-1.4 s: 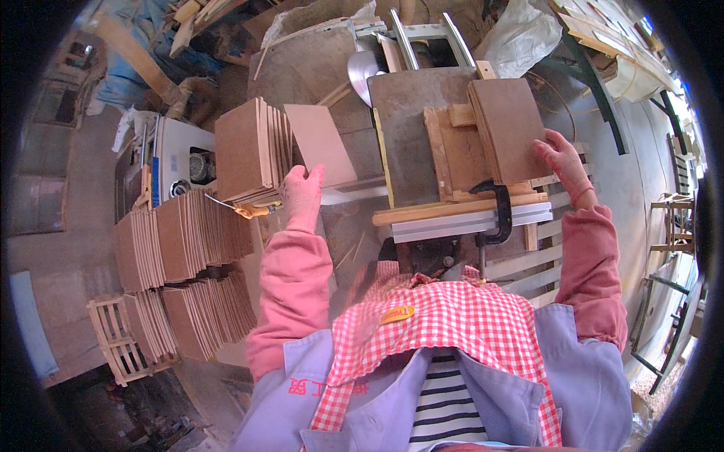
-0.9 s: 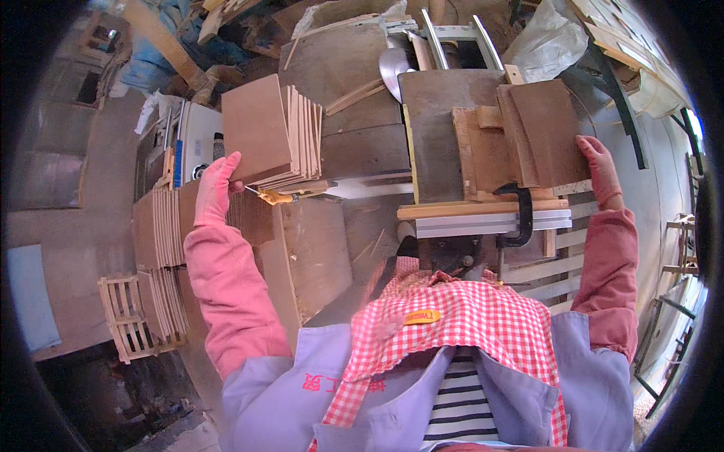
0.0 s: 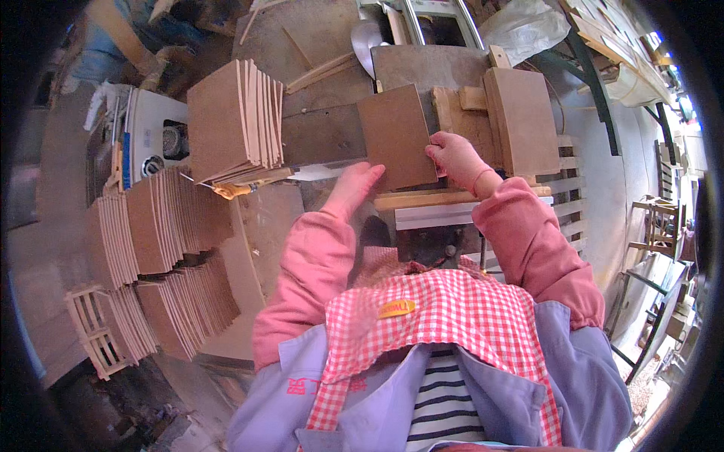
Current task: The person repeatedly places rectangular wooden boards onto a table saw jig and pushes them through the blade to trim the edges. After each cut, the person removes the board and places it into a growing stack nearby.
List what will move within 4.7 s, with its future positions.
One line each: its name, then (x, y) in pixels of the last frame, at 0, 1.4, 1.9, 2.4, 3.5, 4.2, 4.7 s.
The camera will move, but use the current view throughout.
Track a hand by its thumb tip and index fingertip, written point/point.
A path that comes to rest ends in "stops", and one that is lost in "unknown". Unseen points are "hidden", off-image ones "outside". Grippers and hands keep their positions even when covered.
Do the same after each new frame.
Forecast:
brown rectangular wooden board: (397, 138) (406, 130) (404, 112) (400, 89) (396, 54) (406, 108) (407, 140)
table saw sliding table with wooden jig: (462, 131) (457, 122) (453, 102) (447, 77) (437, 44) (454, 99) (464, 137)
left hand: (381, 164)/(381, 173) (436, 221)/(434, 168) (434, 198)/(431, 145) (432, 167)/(426, 115) (429, 118)/(420, 73) (435, 193)/(431, 140) (393, 168)/(376, 174)
right hand: (429, 148)/(433, 150) (398, 112)/(400, 90) (397, 93)/(397, 73) (393, 71)/(394, 53) (390, 37)/(389, 23) (398, 88)/(397, 61) (541, 131)/(547, 120)

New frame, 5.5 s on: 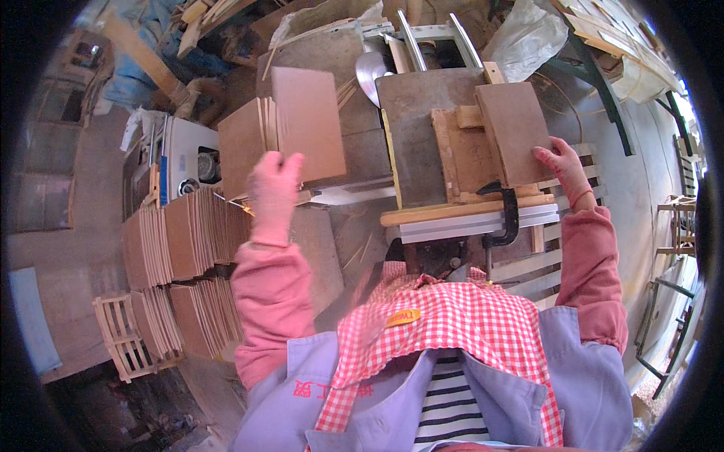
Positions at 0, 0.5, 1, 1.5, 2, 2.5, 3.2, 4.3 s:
brown rectangular wooden board: (309, 125) (238, 148) stops
brown rectangular wooden board: (517, 132) (542, 125) (415, 148) (414, 167) (416, 168) (413, 161) (409, 136) (402, 95)
table saw sliding table with wooden jig: (464, 157) (464, 157) (464, 157) (464, 157) (464, 157) (460, 150) (454, 126) (444, 83)
left hand: (296, 157)/(283, 172) (218, 173)/(219, 182) (370, 181)/(377, 190) (397, 192)/(396, 191) (401, 193)/(395, 189) (444, 248)/(438, 196) (441, 218)/(433, 168) (435, 163)/(423, 116)
right hand: (538, 147)/(540, 140) (577, 129)/(568, 126) (444, 155)/(444, 155) (439, 142)/(443, 138) (408, 146)/(409, 128) (406, 145)/(407, 125) (402, 124)/(402, 104) (395, 83)/(395, 67)

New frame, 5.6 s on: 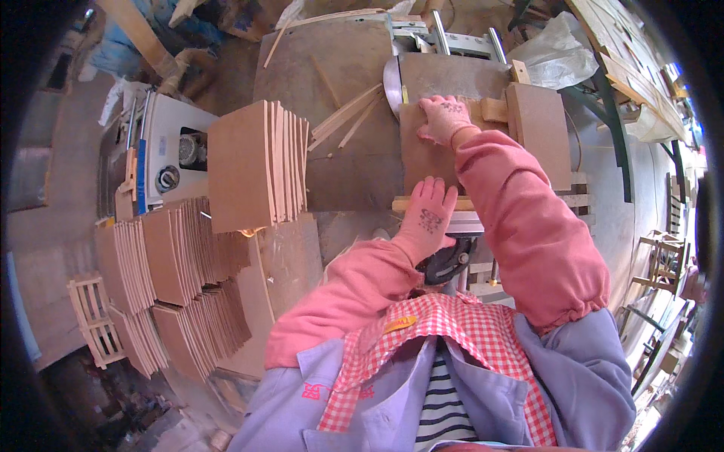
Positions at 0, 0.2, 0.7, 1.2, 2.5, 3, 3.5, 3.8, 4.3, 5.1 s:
brown rectangular wooden board: (430, 149) (431, 168) (427, 188) (342, 153) (232, 164) stops
brown rectangular wooden board: (544, 133) (544, 133) (544, 133) (537, 178) (512, 206) (517, 230) (452, 206) (425, 185) (430, 197) (431, 193)
table saw sliding table with wooden jig: (480, 148) (488, 169) (485, 195) stops
thin wooden offcut strip: hidden hidden hidden hidden (358, 136) (379, 155) hidden hidden hidden hidden
left hand: (452, 242)/(451, 188) (449, 260)/(450, 210) (418, 222)/(406, 226) (339, 182)/(327, 195) (351, 163)/(353, 143) (365, 148)/(365, 147) (393, 179)/(385, 194) (396, 208)/(399, 208) (412, 220)/(404, 222) (435, 250)/(418, 213)
right hand: (424, 133)/(426, 108) (475, 137)/(485, 102) (556, 199)/(562, 184) (553, 205)/(557, 187) (552, 223)/(541, 217) (553, 249)/(544, 243) (484, 218)/(477, 216) (452, 200)/(448, 200) (464, 181)/(466, 162) (421, 168)/(428, 148)

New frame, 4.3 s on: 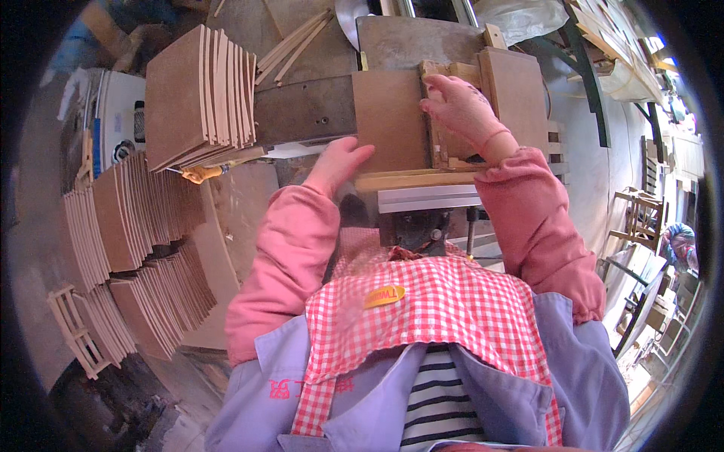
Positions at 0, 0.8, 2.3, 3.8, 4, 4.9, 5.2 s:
brown rectangular wooden board: (391, 121) (392, 121) (384, 57) (388, 61) (390, 81) (378, 116) (223, 64)
brown rectangular wooden board: (520, 98) (520, 98) (520, 98) (520, 98) (520, 98) (516, 106) (546, 101)
table saw sliding table with wooden jig: (455, 115) (455, 115) (434, 45) (438, 51) (443, 72) (451, 114) (451, 114)
left hand: (373, 148)/(365, 153) (402, 179)/(379, 139) (414, 138)/(408, 86) (415, 140)/(408, 89) (416, 169)/(412, 113) (368, 136)/(356, 140) (197, 108)/(188, 136)
right hand: (427, 100)/(428, 83) (380, 94)/(387, 76) (374, 35)/(379, 22) (377, 37)/(378, 20) (385, 54)/(385, 28) (542, 129)/(537, 124) (578, 128)/(568, 120)

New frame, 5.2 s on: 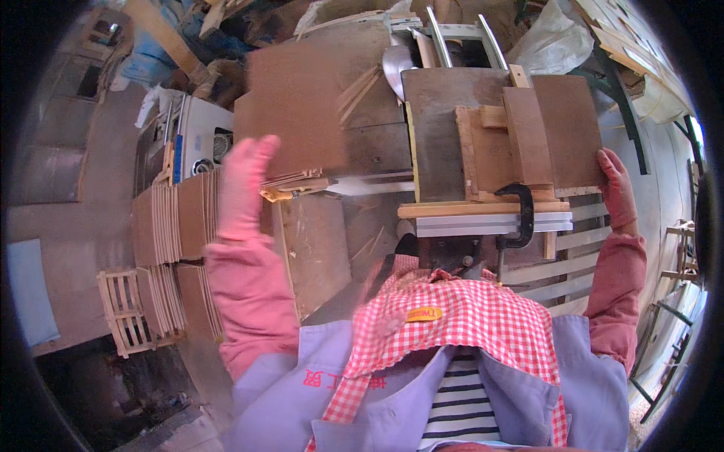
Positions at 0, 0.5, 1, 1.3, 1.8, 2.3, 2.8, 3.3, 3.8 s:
brown rectangular wooden board: (296, 111) (253, 131) stops
brown rectangular wooden board: (568, 131) (511, 143) (429, 153) (433, 162) (436, 163) (436, 159) (431, 142) (429, 123) (427, 102)
table saw sliding table with wooden jig: (486, 155) (486, 155) (486, 155) (486, 155) (486, 155) (486, 155) (479, 137) (475, 116) (472, 96)
left hand: (277, 141)/(269, 160) (226, 143)/(222, 150) (403, 168)/(408, 178) (413, 180)/(412, 186) (420, 181)/(416, 188) (449, 216)/(431, 179) (456, 229)/(453, 178) (456, 203)/(451, 154) (455, 179)/(447, 129)
right hand: (600, 153)/(593, 147) (534, 160)/(525, 157) (455, 162)/(453, 165) (473, 148)/(476, 150) (430, 128)/(433, 113) (425, 143)/(428, 123) (423, 130)/(425, 109) (421, 111)/(423, 92) (418, 92)/(421, 74)

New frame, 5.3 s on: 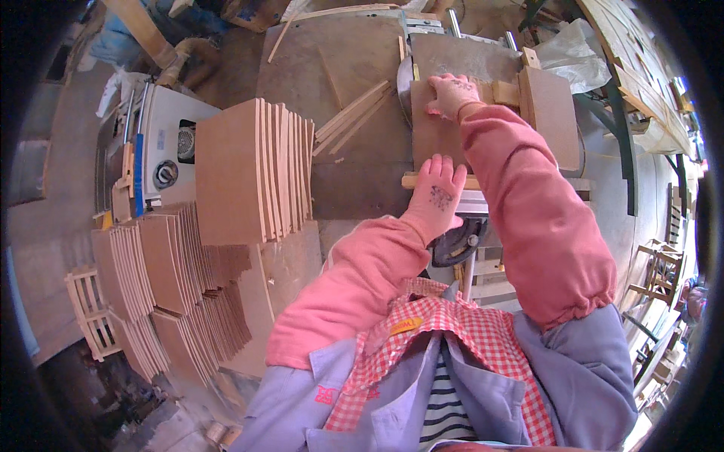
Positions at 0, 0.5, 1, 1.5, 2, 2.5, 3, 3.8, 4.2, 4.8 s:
brown rectangular wooden board: (440, 129) (440, 185) (431, 194) (346, 148) (211, 165) (227, 175) stops
brown rectangular wooden board: (552, 118) (552, 118) (549, 187) (548, 187) (565, 190) (494, 203) (436, 204) (441, 203) (441, 194) (442, 164)
table saw sliding table with wooden jig: (490, 129) (497, 190) (493, 202) (493, 202) (493, 202) (493, 202) (493, 202) (493, 202) (491, 190) (491, 162)
left hand: (459, 220)/(459, 168) (453, 275)/(455, 230) (419, 227)/(406, 226) (340, 185)/(320, 201) (185, 202)/(189, 211) (342, 223)/(345, 216) (411, 222)/(407, 225) (427, 235)/(408, 218) (451, 283)/(457, 234) (455, 257)/(459, 204)
right hand: (431, 110)/(433, 87) (536, 165)/(554, 135) (562, 207)/(567, 192) (561, 205)/(565, 192) (589, 202)/(584, 193) (525, 215)/(516, 205) (473, 207)/(473, 200) (435, 182)/(440, 154) (434, 171)/(438, 144) (434, 143)/(438, 118)

